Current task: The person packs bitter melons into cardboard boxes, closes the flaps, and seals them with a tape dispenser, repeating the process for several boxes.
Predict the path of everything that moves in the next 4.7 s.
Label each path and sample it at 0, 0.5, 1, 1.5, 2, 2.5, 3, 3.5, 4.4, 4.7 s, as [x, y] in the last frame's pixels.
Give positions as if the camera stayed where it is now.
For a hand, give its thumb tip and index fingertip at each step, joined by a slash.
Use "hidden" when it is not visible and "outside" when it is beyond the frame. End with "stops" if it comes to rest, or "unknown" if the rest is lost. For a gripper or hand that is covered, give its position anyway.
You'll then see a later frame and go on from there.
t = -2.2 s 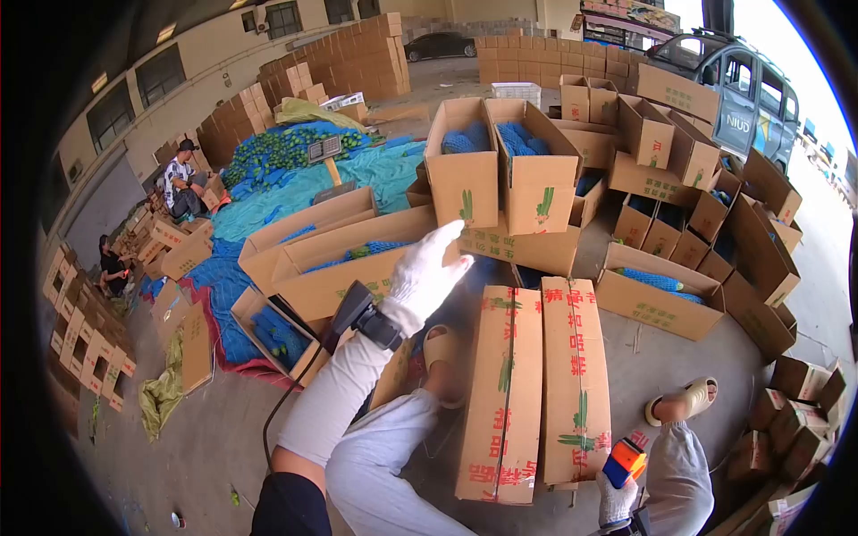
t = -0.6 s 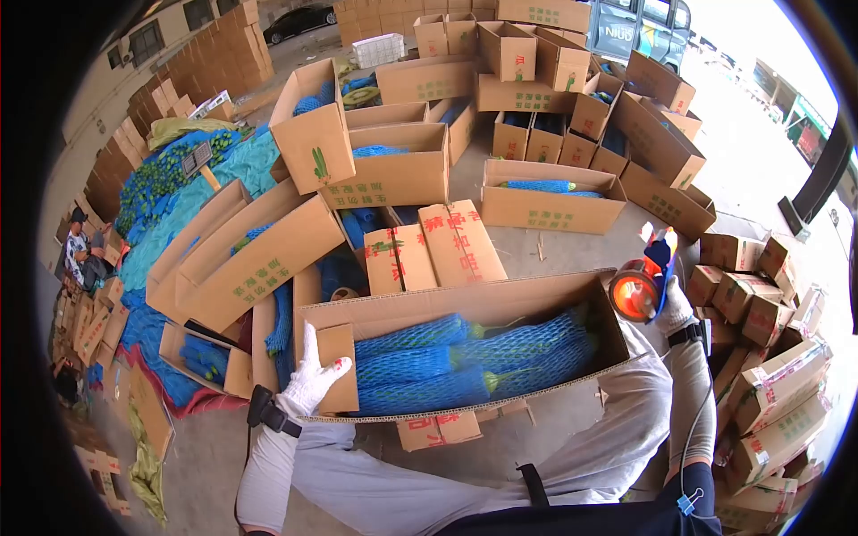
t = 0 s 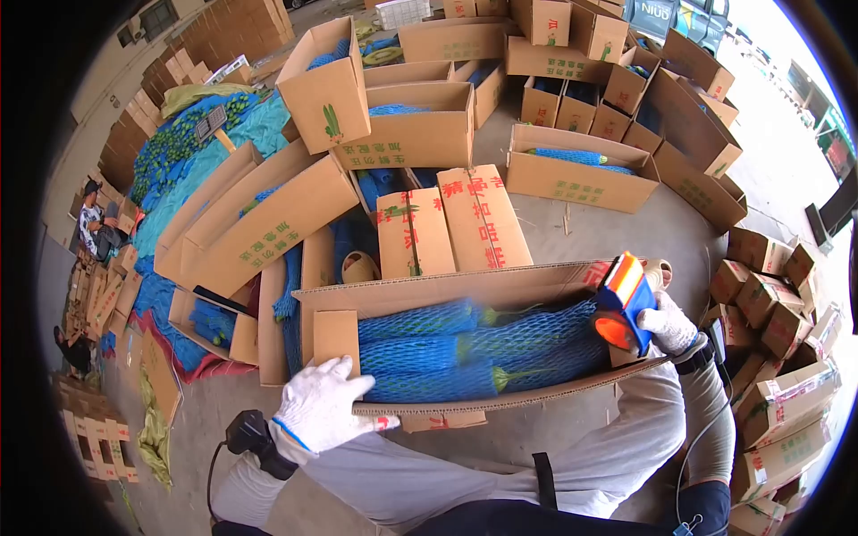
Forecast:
blue and orange tape dispenser: [623, 306] [547, 336] [508, 314] [506, 326] [522, 331] [473, 341] [503, 343] [659, 339] [697, 398] [669, 455]
long cardboard box of bitter melons: [476, 342] [463, 342] [457, 352] [444, 353] [436, 347] [446, 350] [470, 356] [520, 351] [514, 340] [514, 340]
left hand: [394, 428]/[361, 385] [455, 305]/[420, 256] [458, 374]/[439, 332] [423, 328]/[462, 313] [254, 349]/[275, 336] [344, 357]/[351, 344] [428, 344]/[412, 301] [430, 335]/[417, 291] [630, 375]/[637, 361] [696, 445]/[698, 414]
right hand: [638, 315]/[625, 301] [565, 350]/[549, 351] [522, 326]/[530, 331] [515, 329]/[529, 326] [523, 344]/[548, 326] [453, 349]/[514, 317] [480, 360]/[539, 327] [659, 340]/[669, 336] [717, 397]/[695, 399] [672, 463]/[666, 461]

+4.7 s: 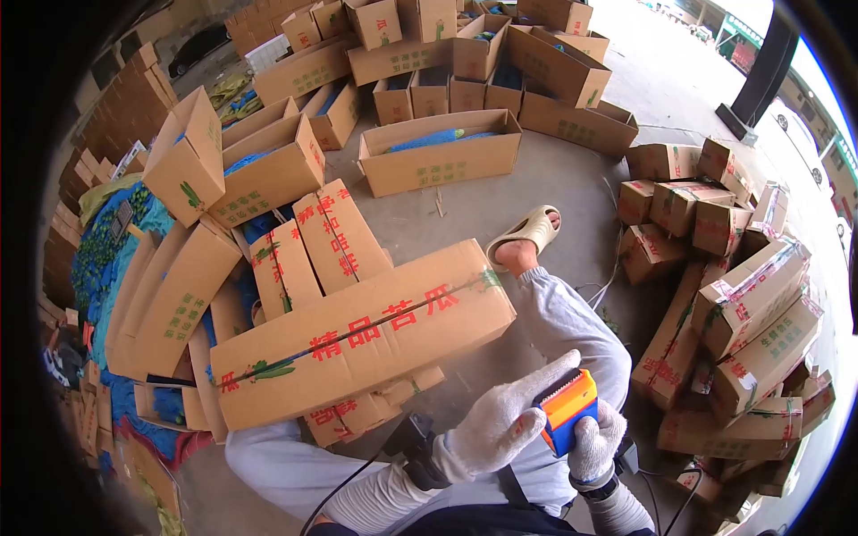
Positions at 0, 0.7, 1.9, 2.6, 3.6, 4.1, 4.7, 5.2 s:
blue and orange tape dispenser: [568, 410] [505, 395] [428, 183] [501, 307] [364, 255] [553, 353] [538, 401] [505, 394]
long cardboard box of bitter melons: [365, 335] [365, 335] [365, 335] [378, 328] [341, 330] [375, 341] stops
left hand: [537, 403]/[568, 358] [433, 241]/[428, 235] [389, 185]/[412, 179] [239, 341]/[222, 318] [424, 453]/[432, 428] [426, 373]/[454, 351] [517, 348]/[532, 354] [444, 245]/[444, 240]
right hand: [575, 420]/[569, 417] [503, 413]/[501, 405] [430, 179]/[418, 175] [483, 315]/[483, 305] [371, 281]/[390, 269] [547, 386]/[541, 367] [536, 438]/[534, 423] [502, 420]/[491, 398]

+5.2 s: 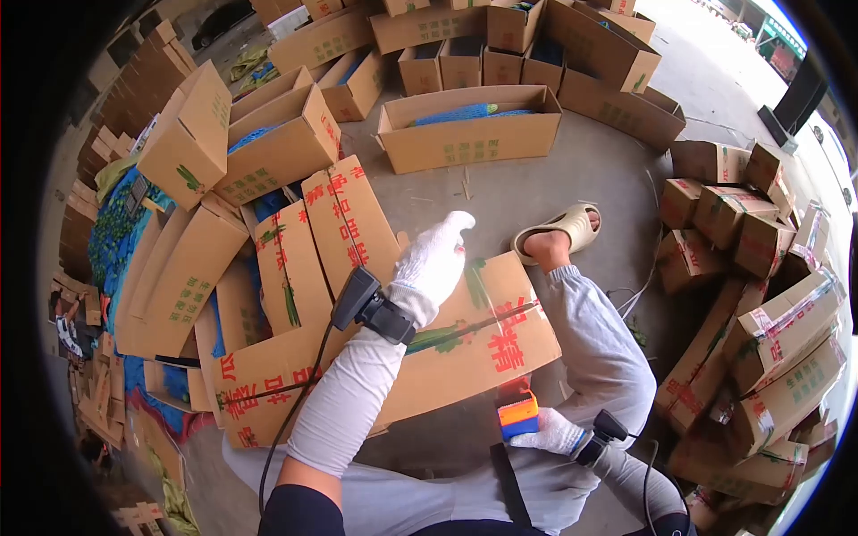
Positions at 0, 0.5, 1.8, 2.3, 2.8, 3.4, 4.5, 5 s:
blue and orange tape dispenser: [519, 417] [459, 153] [551, 380] [610, 405] [673, 429] [461, 361] [586, 320] [587, 195]
long cardboard box of bitter melons: [389, 351] [389, 351] [410, 398] [621, 326] hidden hidden hidden hidden
long cardboard box of bitter melons: [185, 134] [185, 134] [185, 134] [185, 134] [185, 134] [184, 137] [346, 361] [328, 344]
left hand: [466, 250]/[466, 242] [409, 202]/[409, 211] [351, 406]/[350, 358] [345, 417]/[366, 365] [473, 386]/[490, 359] [165, 164]/[159, 143] [256, 418]/[250, 394] [168, 411]/[154, 405]
right hand: [511, 446]/[503, 418] [449, 122]/[440, 122] [524, 390]/[519, 387] [683, 354]/[679, 337] [636, 423]/[642, 412] [438, 380]/[452, 354] [546, 328]/[543, 327] [628, 177]/[579, 183]

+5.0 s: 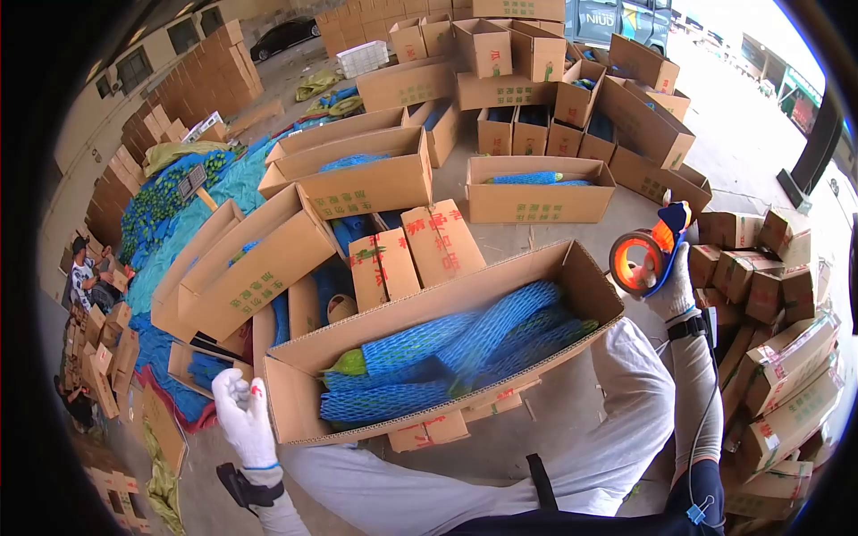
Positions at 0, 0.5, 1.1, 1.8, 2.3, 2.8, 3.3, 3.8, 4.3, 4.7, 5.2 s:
blue and orange tape dispenser: [649, 252] [575, 294] [474, 359] [451, 337] [462, 332] [467, 324] [416, 347] [375, 365] [373, 369] [378, 368] [397, 363]
long cardboard box of bitter melons: [442, 348] [436, 366] [426, 352] [422, 370] [401, 373] [410, 370] [410, 370] [396, 377] [401, 376] [394, 376] [418, 375]
left hand: [267, 386]/[250, 377] [344, 449]/[331, 402] [399, 336]/[364, 296] [407, 388]/[392, 356] [382, 345]/[408, 326] [297, 347]/[317, 342] [260, 377]/[275, 379] [248, 394]/[264, 391] [288, 397]/[302, 397] [305, 403]/[290, 389] [344, 366]/[325, 340]
right hand: [675, 241]/[644, 244] [601, 283]/[568, 279] [493, 368]/[485, 362] [452, 324]/[468, 329] [465, 330]/[482, 326] [471, 328]/[490, 321] [406, 345]/[442, 328] [357, 368]/[408, 336] [355, 372]/[402, 339] [355, 372]/[404, 336] [379, 375]/[430, 338]

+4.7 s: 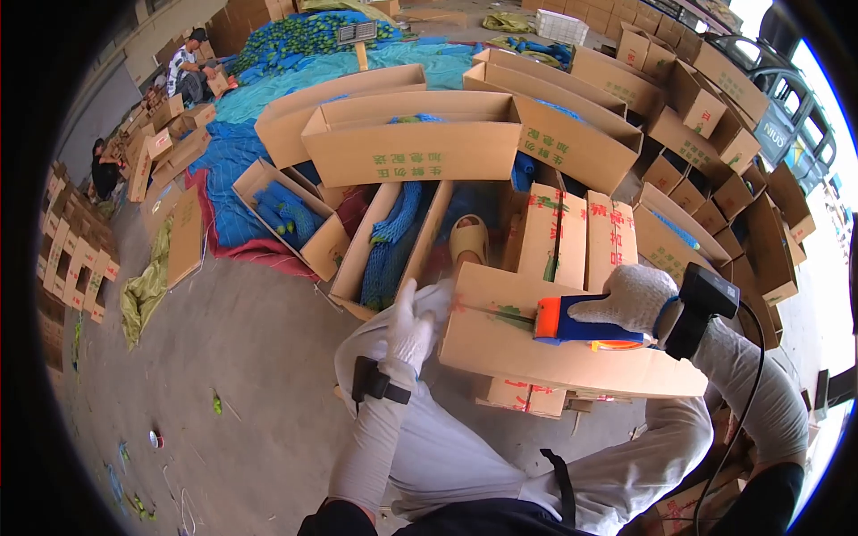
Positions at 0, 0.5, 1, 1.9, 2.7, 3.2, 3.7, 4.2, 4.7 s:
blue and orange tape dispenser: [587, 323] [608, 327] [706, 357] [679, 378] [691, 468] [657, 440] [685, 383] [706, 323] [665, 444]
long cardboard box of bitter melons: [570, 335] [583, 344] [608, 344] [632, 350] [623, 346] [623, 346] [623, 346] [623, 346] [621, 337]
left hand: [439, 309]/[426, 284] [535, 299]/[531, 263] [676, 339]/[682, 309] [683, 348]/[692, 324] [715, 428]/[715, 438] [699, 331]/[689, 316] [702, 308]/[694, 289] [687, 278]/[691, 301] [665, 343]/[672, 323]
right hand: [573, 315]/[622, 307] [597, 330]/[637, 322] [706, 353]/[718, 350] [682, 375]/[684, 385] [692, 474]/[688, 475] [654, 456]/[649, 449] [653, 330]/[650, 319] [721, 309]/[717, 297] [658, 435]/[660, 432]

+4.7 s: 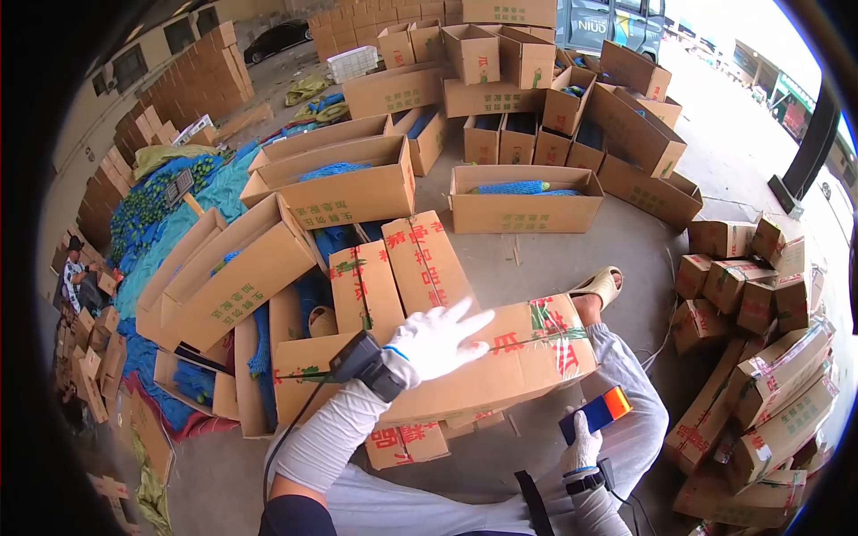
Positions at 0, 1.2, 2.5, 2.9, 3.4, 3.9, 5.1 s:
blue and orange tape dispenser: [595, 414] [624, 442] [575, 497] [546, 492] [583, 374] [600, 246] hidden
long cardboard box of bitter melons: [436, 364] [465, 389] [465, 389] [465, 389] [465, 389] [465, 389] hidden
left hand: [475, 350]/[479, 320] [555, 390]/[580, 388] [588, 460]/[593, 463] [571, 341]/[570, 336] [560, 357]/[557, 361] [538, 296]/[548, 294] unknown
right hand: [578, 411]/[581, 405] [608, 477]/[601, 462] [566, 523]/[564, 506] [538, 518]/[536, 507] [540, 410]/[532, 391] [585, 248]/[575, 223] unknown

